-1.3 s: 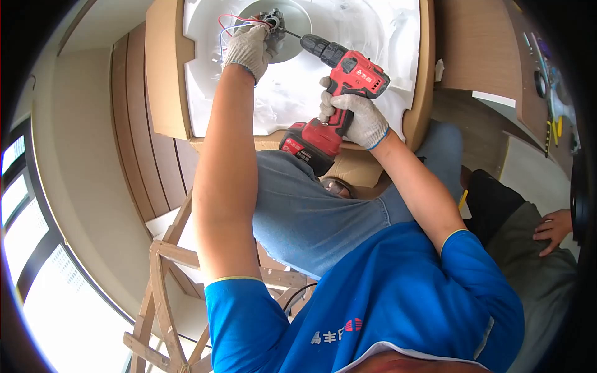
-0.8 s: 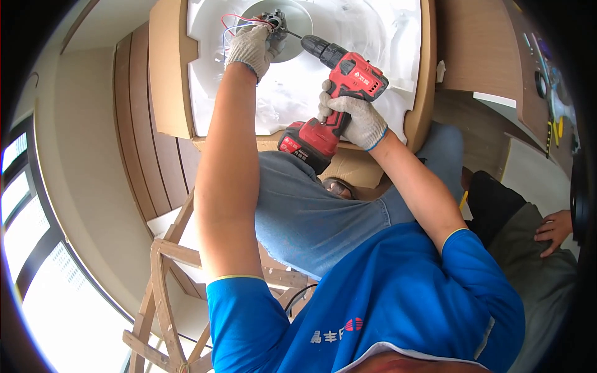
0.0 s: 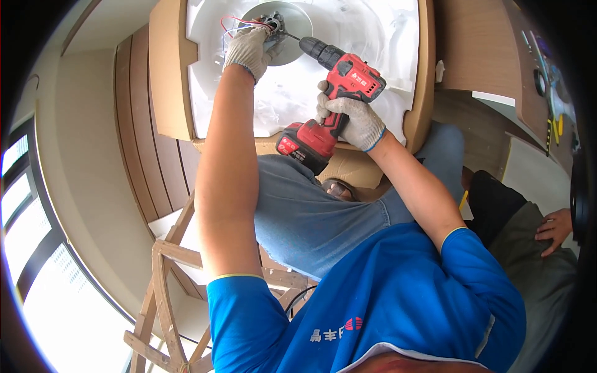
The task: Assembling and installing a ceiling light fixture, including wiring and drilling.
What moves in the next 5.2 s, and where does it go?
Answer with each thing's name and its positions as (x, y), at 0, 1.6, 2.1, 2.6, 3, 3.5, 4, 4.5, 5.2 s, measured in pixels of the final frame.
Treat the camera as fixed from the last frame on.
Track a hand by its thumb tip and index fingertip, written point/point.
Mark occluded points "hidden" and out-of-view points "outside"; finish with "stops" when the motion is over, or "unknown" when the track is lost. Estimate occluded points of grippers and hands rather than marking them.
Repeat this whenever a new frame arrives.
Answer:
red and black cordless drill: (345, 89) (560, 125) hidden hidden hidden hidden hidden hidden hidden
left hand: (264, 26)/(265, 17) (261, 36)/(261, 25) (256, 37)/(258, 26) (290, 20)/(291, 13) (276, 30)/(274, 21) (279, 28)/(277, 23) (287, 47)/(282, 31) (275, 36)/(272, 28) (272, 37)/(273, 31)

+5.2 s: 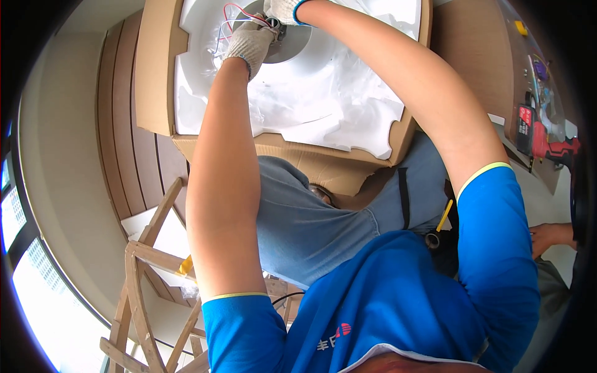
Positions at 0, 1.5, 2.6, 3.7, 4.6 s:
left hand: (275, 29)/(275, 23) (270, 15)/(277, 14) (272, 15)/(280, 12) (280, 19)/(288, 9) (279, 24)/(285, 15)
right hand: (269, 2)/(274, 4) outside (256, 9)/(268, 3) (268, 7)/(271, 2) (278, 9)/(280, 11)

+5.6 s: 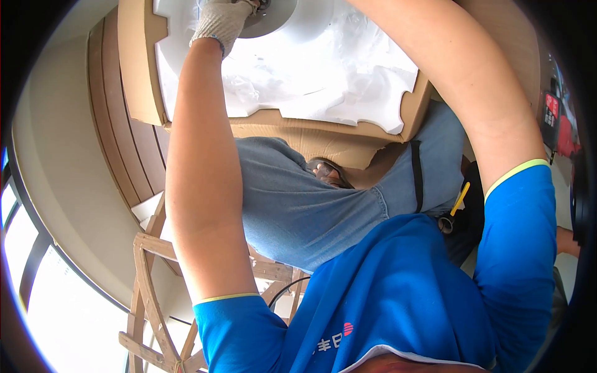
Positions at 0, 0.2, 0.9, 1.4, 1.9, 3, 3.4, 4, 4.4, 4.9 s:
red and black cordless drill: (566, 138) (566, 138) (566, 138) (566, 138) (566, 138) (566, 138) (566, 138) (566, 138) (555, 150) (376, 66)
left hand: outside outside outside outside outside outside outside (226, 1)/outside outside outside
right hand: outside outside outside outside outside outside (440, 88)/(444, 76) unknown

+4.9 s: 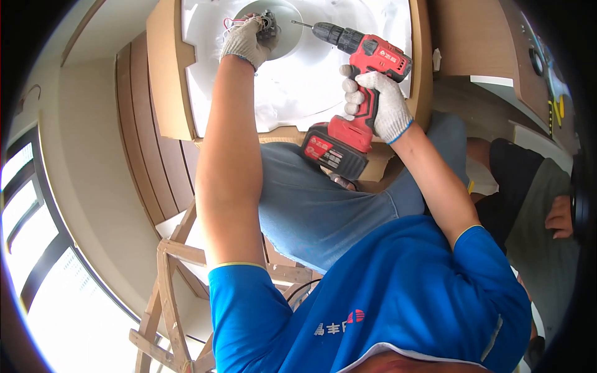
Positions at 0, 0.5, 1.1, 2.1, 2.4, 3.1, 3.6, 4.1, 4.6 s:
red and black cordless drill: (368, 76) (344, 79) (335, 88) (368, 91) (370, 54) (362, 55) stops
right hand: (362, 78)/(345, 71) (335, 82)/(323, 74) (322, 98)/(310, 82) (367, 108)/(356, 68) (373, 50)/(358, 43) (364, 53)/(354, 48) (367, 51)/(352, 45) (366, 52)/(349, 44) (368, 50)/(355, 44)

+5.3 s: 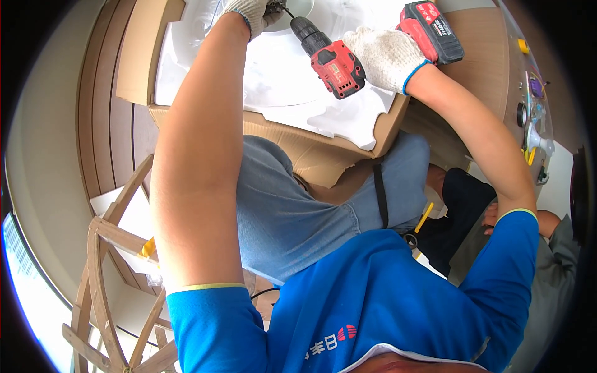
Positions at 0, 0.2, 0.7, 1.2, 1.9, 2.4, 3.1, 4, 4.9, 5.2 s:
red and black cordless drill: (360, 56) (361, 56) (360, 57) (358, 59) (358, 59) (359, 58) (360, 57) (362, 62) (411, 149) (439, 114)
left hand: outside outside outside outside outside outside outside outside (294, 10)/outside (282, 14)/outside
right hand: (364, 54)/(356, 47) (363, 54)/(356, 47) (363, 56)/(353, 49) (362, 58)/(351, 47) (362, 56)/(355, 50) (362, 55)/(356, 49) (361, 52)/(354, 42) (365, 59)/(358, 49) (417, 143)/(402, 139) (425, 128)/(416, 105)

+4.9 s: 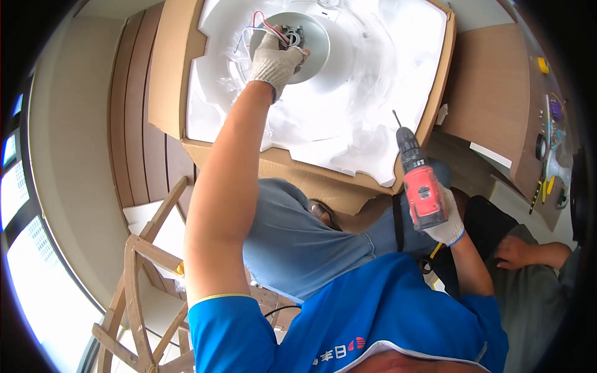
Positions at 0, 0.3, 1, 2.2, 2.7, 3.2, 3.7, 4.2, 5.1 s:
red and black cordless drill: (423, 191) (452, 155) (461, 178) (436, 161) (438, 158) (455, 185) (542, 210) hidden hidden
left hand: (310, 51)/(292, 32) (298, 56)/(277, 36) (307, 59)/(290, 46) (311, 70)/(286, 55) (308, 68)/(286, 54) (291, 89)/(258, 74) (364, 175)/(352, 161) (412, 161)/(401, 141) (452, 182)/(435, 162)
right hand: (429, 185)/(415, 181) (438, 170)/(429, 148) (451, 205)/(442, 181) (432, 188)/(429, 176) (431, 184)/(429, 172) (445, 207)/(438, 195) (542, 188)/(544, 185) unknown

